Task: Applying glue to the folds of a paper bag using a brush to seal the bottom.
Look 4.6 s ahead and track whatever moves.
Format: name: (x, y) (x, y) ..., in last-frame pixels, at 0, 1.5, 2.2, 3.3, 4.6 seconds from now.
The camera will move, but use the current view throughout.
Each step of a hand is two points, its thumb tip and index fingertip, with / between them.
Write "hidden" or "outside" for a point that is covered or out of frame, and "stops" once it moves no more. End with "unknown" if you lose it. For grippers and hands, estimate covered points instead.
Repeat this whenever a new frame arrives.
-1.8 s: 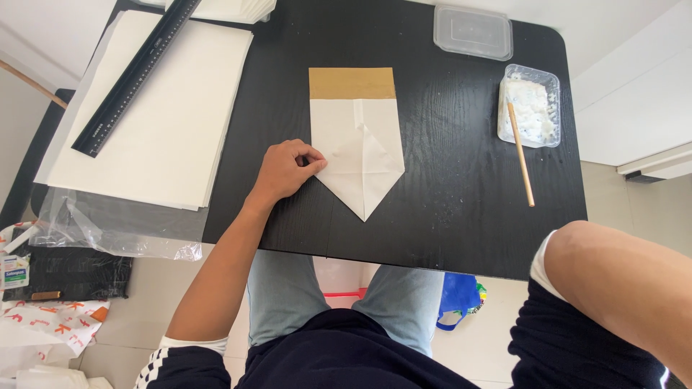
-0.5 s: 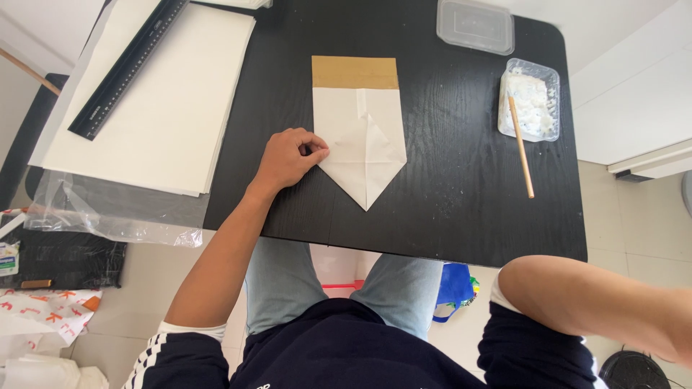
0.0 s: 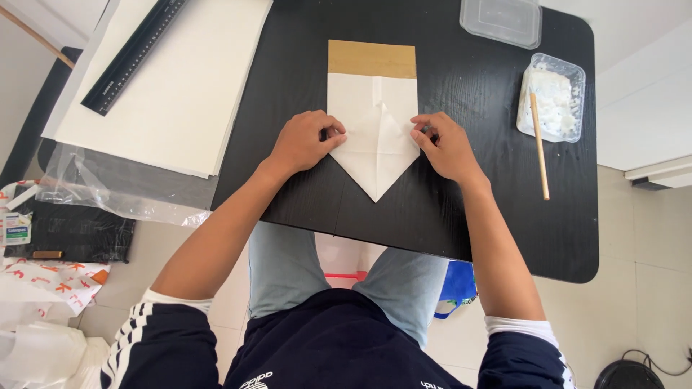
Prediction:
white paper bag with brown band: (374, 117) (381, 90) (382, 89) (383, 86) (379, 91)
left hand: (341, 138)/(343, 134) (386, 77)/(388, 77) (359, 103)/(353, 100) (347, 107)/(346, 104) (354, 105)/(350, 106)
right hand: (413, 132)/(413, 123) (408, 116)/(408, 114) (409, 115)/(408, 116) stops

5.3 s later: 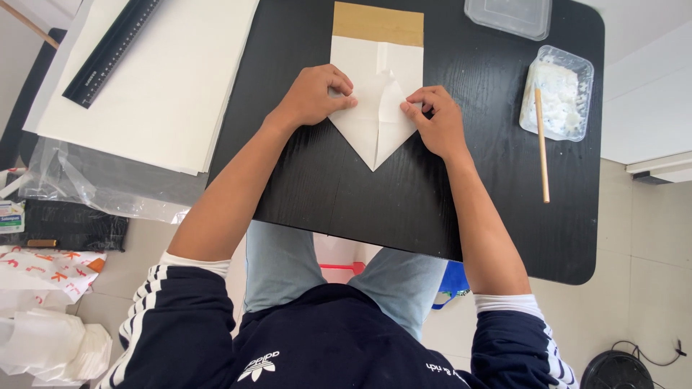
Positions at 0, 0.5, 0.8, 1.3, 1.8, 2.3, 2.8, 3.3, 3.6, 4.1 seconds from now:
left hand: (357, 101)/(352, 101) (360, 97)/(357, 97) (360, 95)/(361, 97) (358, 99)/(361, 99) (395, 111)/(387, 103) (397, 102)/(404, 100) (392, 101)/(403, 97) (399, 97)/(405, 100) (369, 113)/(377, 87) (371, 182)/(372, 162)

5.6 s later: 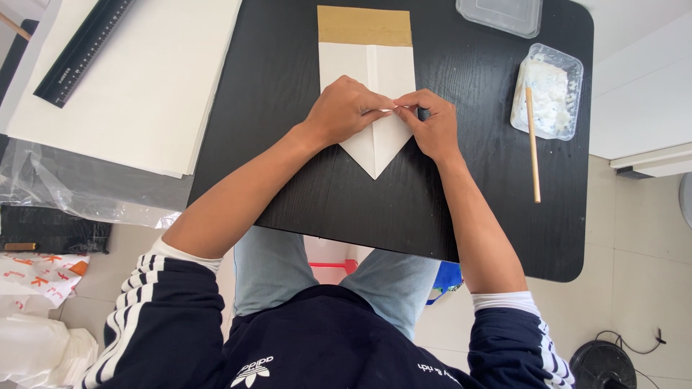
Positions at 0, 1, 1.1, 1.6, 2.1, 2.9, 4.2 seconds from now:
left hand: (385, 111)/(397, 107) (348, 109)/(359, 95) (348, 109)/(358, 96) (346, 112)/(360, 111) (353, 116)/(359, 124) (357, 138)/(361, 144) (371, 208)/(363, 180)
right hand: (394, 107)/(394, 103) (397, 113)/(397, 104) (396, 112)/(396, 106) (396, 114)/(387, 115) (394, 123)/(383, 125) (394, 142)/(378, 144) (396, 135)/(378, 143)

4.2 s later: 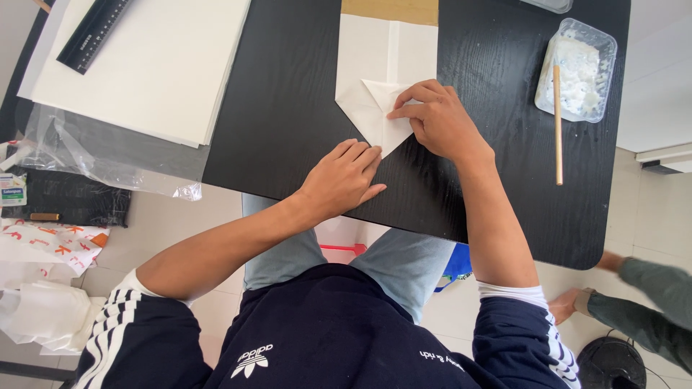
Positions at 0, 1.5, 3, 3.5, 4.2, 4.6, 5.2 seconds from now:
wooden-handled glue brush: (558, 116) (558, 116) (651, 70) (663, 73) (671, 88) (656, 88) (650, 93)
left hand: (385, 186)/(378, 157) (361, 77)/(378, 63) (361, 79)/(372, 79) (361, 79)/(372, 79) (360, 80)/(374, 80) (365, 83)/(375, 82) (365, 85)/(375, 83)
right hand: (414, 112)/(396, 120) (589, 133)/(620, 90) (652, 56)/(635, 62) (668, 60)/(652, 67) (675, 74)/(656, 83) (665, 73)/(648, 78) (655, 77)/(642, 83)

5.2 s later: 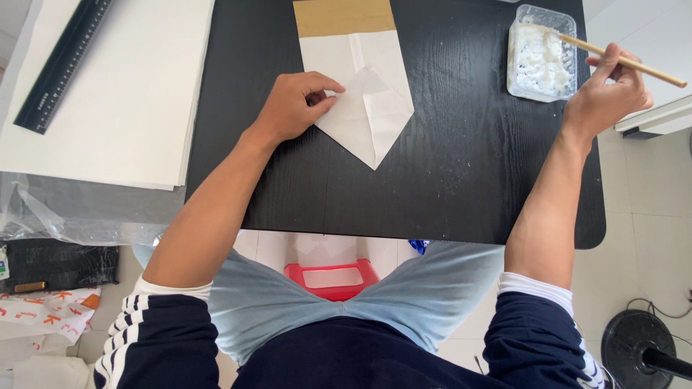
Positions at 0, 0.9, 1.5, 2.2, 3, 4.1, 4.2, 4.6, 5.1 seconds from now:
wooden-handled glue brush: (616, 58) (619, 59) (624, 61) (619, 48) (420, 159) (413, 156) stops
left hand: (332, 97)/(342, 93) (331, 95)/(341, 92) (332, 94)/(342, 92) (332, 97)/(343, 93) (330, 97)/(340, 91) (330, 96)/(341, 86) (330, 96)/(341, 85) (329, 94)/(341, 81) (326, 93)/(341, 59)
right hand: (617, 42)/(606, 51) (623, 45)/(609, 55) (628, 48)/(612, 55) (650, 54)/(628, 61) (431, 172)/(430, 169) (419, 170)/(422, 167) stops

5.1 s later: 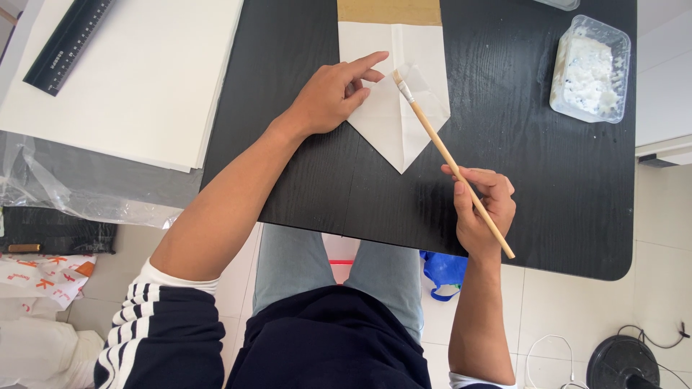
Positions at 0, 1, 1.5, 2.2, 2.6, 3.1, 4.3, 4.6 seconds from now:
wooden-handled glue brush: (453, 164) (454, 161) (487, 156) (674, 83) (675, 83) (672, 90) (654, 82) (653, 81)
left hand: (365, 87)/(386, 53) (364, 88)/(385, 54) (364, 88)/(386, 59) (366, 90)/(384, 72) (367, 90)/(384, 80) stops
right hand: (459, 180)/(461, 175) (461, 178)/(462, 176) (502, 181)/(502, 173) (684, 86)/(680, 82) (674, 86)/(670, 81) (662, 90)/(659, 81) (650, 79)/(645, 74) (644, 76)/(639, 73)

